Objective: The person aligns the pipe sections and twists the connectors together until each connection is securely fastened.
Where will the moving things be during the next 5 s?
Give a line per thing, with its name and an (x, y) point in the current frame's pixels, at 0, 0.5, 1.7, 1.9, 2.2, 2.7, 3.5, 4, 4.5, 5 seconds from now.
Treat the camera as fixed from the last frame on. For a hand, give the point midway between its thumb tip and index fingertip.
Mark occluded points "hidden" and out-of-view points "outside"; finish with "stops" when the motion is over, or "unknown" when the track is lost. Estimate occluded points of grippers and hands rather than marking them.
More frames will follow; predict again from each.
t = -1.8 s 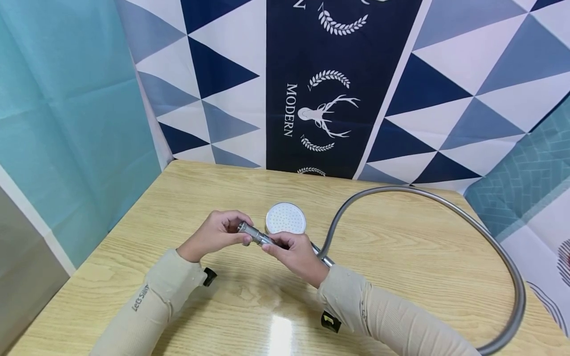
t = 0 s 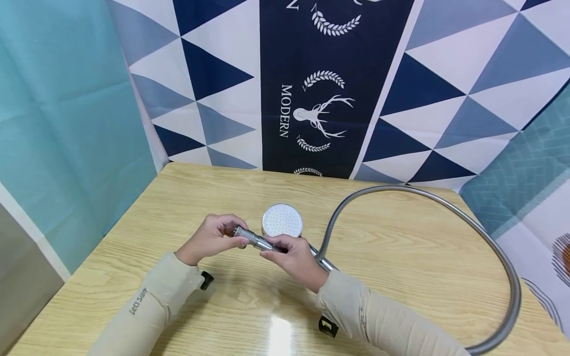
right hand: (271, 248) (269, 246) (278, 244) (281, 245) (289, 250) (280, 245) (275, 247) stops

